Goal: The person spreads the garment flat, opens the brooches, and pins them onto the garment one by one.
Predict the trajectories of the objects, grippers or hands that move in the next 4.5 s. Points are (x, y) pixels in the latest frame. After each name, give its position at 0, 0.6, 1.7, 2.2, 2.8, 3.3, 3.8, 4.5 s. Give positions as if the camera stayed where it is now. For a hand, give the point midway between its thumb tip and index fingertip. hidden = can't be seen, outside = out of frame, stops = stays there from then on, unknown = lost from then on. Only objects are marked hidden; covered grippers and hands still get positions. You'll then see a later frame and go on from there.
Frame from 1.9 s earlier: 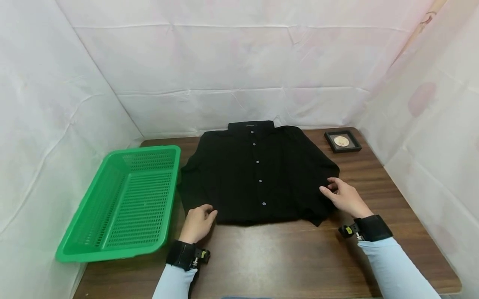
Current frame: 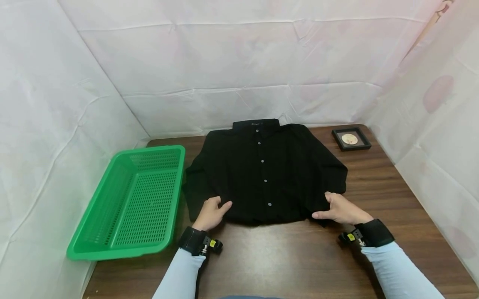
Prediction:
left hand: (224, 208) (213, 173) (211, 200) (211, 220) (217, 219) (217, 213) (213, 199) (200, 201)
right hand: (317, 213) (314, 177) (319, 197) (326, 222) (321, 219) (331, 234) (320, 209) (323, 193)

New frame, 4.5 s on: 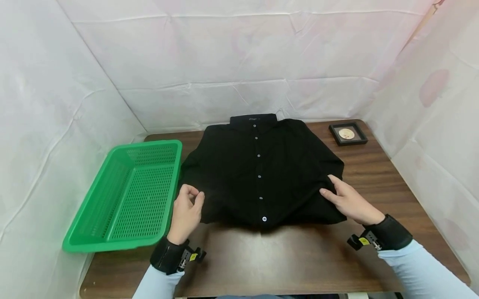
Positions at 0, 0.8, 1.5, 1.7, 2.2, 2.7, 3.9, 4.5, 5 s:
black button-up shirt: (260, 177) (261, 189) (260, 191) (260, 191) (260, 196) stops
left hand: (197, 195) (195, 233) (205, 232) (201, 219) (197, 220) (198, 243) (260, 190) (266, 186) (266, 186)
right hand: (319, 186) (323, 211) (321, 238) (325, 221) (326, 225) (326, 236) (346, 204) (339, 209) (336, 208)

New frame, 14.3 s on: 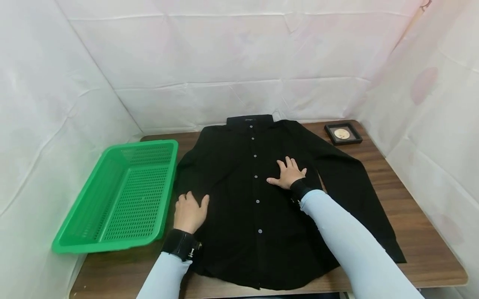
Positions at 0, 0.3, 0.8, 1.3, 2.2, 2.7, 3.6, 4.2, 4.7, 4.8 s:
left hand: (196, 196) (184, 207) (182, 204) (188, 207) (197, 174) (185, 153) (181, 116) (171, 96) (152, 93) (144, 87)

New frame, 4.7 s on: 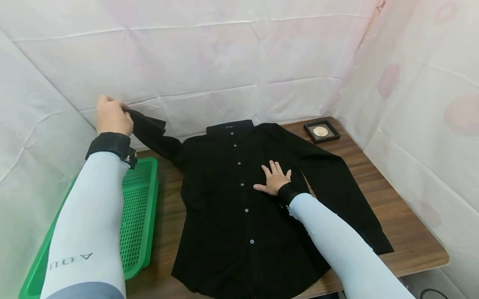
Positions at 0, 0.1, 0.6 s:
left hand: (121, 108) (111, 103) (80, 85)

